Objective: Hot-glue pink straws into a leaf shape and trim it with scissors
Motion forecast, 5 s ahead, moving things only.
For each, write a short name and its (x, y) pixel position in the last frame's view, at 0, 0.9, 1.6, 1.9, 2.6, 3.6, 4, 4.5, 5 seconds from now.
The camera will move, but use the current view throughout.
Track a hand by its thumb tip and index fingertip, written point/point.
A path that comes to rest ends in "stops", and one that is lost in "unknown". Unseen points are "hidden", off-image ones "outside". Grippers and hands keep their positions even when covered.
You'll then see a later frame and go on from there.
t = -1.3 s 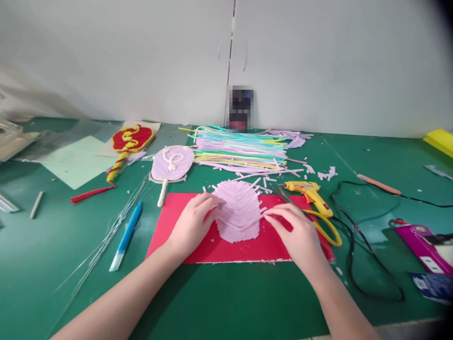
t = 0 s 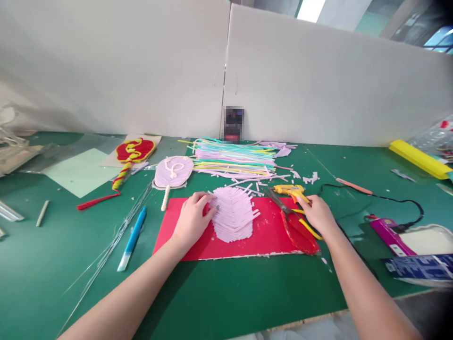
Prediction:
yellow hot glue gun: (296, 193) (286, 197) (288, 202) (285, 201) (275, 215) (274, 216) (277, 215) (283, 214) (287, 212)
left hand: (214, 207)/(216, 199) (212, 203)/(217, 202) (227, 216)/(230, 217) (231, 223)/(233, 224) (233, 228)/(233, 234) stops
right hand: (298, 197)/(302, 200) (288, 213)/(293, 201) (285, 218)/(295, 203) (275, 219)/(292, 205) (276, 231)/(282, 216) (279, 234)/(280, 216) (282, 233)/(283, 216) (288, 232)/(289, 213) (293, 231)/(293, 212)

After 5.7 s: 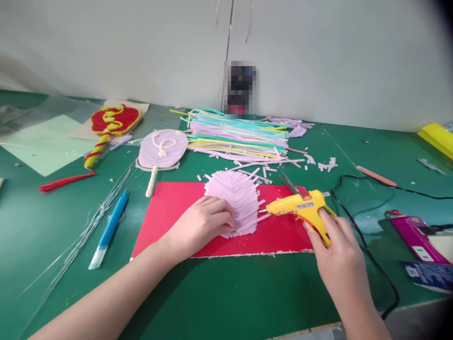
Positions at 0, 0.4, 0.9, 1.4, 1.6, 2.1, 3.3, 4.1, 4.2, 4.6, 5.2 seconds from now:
yellow hot glue gun: (306, 205) (311, 207) (332, 200) (330, 194) stops
left hand: (233, 224)/(232, 230) (233, 224)/(232, 230) (234, 222)/(232, 229) (235, 219)/(234, 225) (235, 220)/(233, 225) (233, 216)/(232, 222) stops
right hand: (308, 227)/(314, 207) (302, 224)/(320, 209) (320, 212)/(338, 204) (295, 200)/(292, 195) (268, 210)/(263, 207) (266, 209)/(265, 211) (268, 206)/(265, 209) (256, 246)/(248, 219) (256, 245)/(249, 219) stops

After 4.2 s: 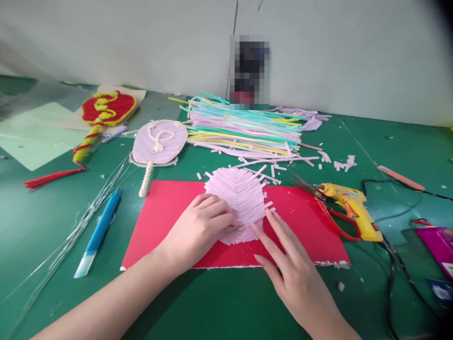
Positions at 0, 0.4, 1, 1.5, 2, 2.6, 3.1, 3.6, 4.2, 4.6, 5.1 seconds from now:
right hand: (261, 255)/(254, 226) (261, 253)/(255, 226) (261, 253)/(256, 224) (261, 252)/(256, 224) (261, 252)/(257, 224) (251, 259)/(244, 230) (251, 259)/(244, 230) (250, 260)/(243, 230) (251, 259)/(245, 230) (255, 255)/(249, 227) (255, 254)/(250, 225)

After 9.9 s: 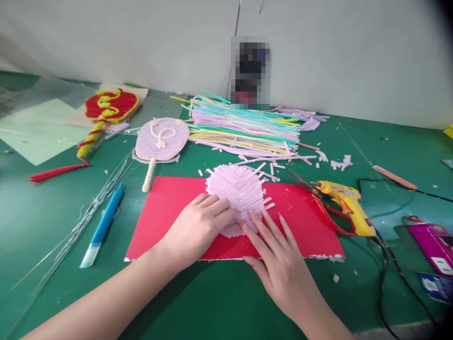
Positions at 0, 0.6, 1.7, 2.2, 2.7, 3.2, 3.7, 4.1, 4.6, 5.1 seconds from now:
pink straw leaf: (236, 201) (236, 201) (236, 201) (234, 199) (244, 194) (260, 177) (298, 179) (248, 224) (243, 229) (242, 232)
left hand: (234, 219)/(232, 223) (234, 216)/(232, 222) (210, 192)/(211, 195) (221, 172)/(221, 164) (239, 161)/(239, 150) (227, 159)/(216, 151) (194, 202)/(195, 207) (178, 196)/(183, 178) (196, 251)/(196, 222) (234, 191)/(241, 194)
right hand: (247, 255)/(241, 225) (247, 255)/(241, 224) (248, 253)/(242, 224) (264, 248)/(261, 219) (286, 238)/(279, 213) (284, 215)/(264, 200) (331, 190)/(313, 170) (279, 204)/(261, 196) (242, 189)/(240, 174) (362, 200)/(365, 200)

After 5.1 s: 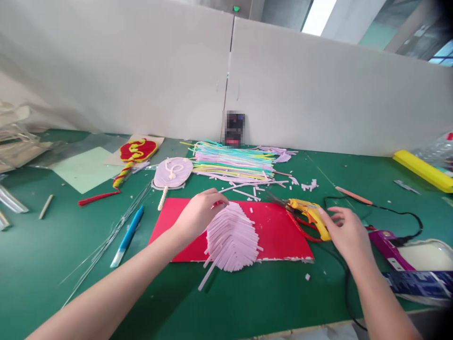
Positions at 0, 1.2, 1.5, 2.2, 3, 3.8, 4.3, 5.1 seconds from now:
yellow hot glue gun: (311, 212) (289, 195) (285, 199) (268, 206) (263, 206) (264, 207) (267, 207) (263, 207)
left hand: (224, 205)/(229, 208) (233, 209)/(231, 212) (231, 208)/(232, 211) (228, 207)/(233, 210) stops
right hand: (317, 210)/(325, 212) (281, 206)/(298, 197) (277, 210)/(292, 202) (266, 216)/(274, 205) (265, 216)/(267, 206) (267, 216)/(268, 206) (270, 217)/(271, 208) (267, 217)/(268, 208)

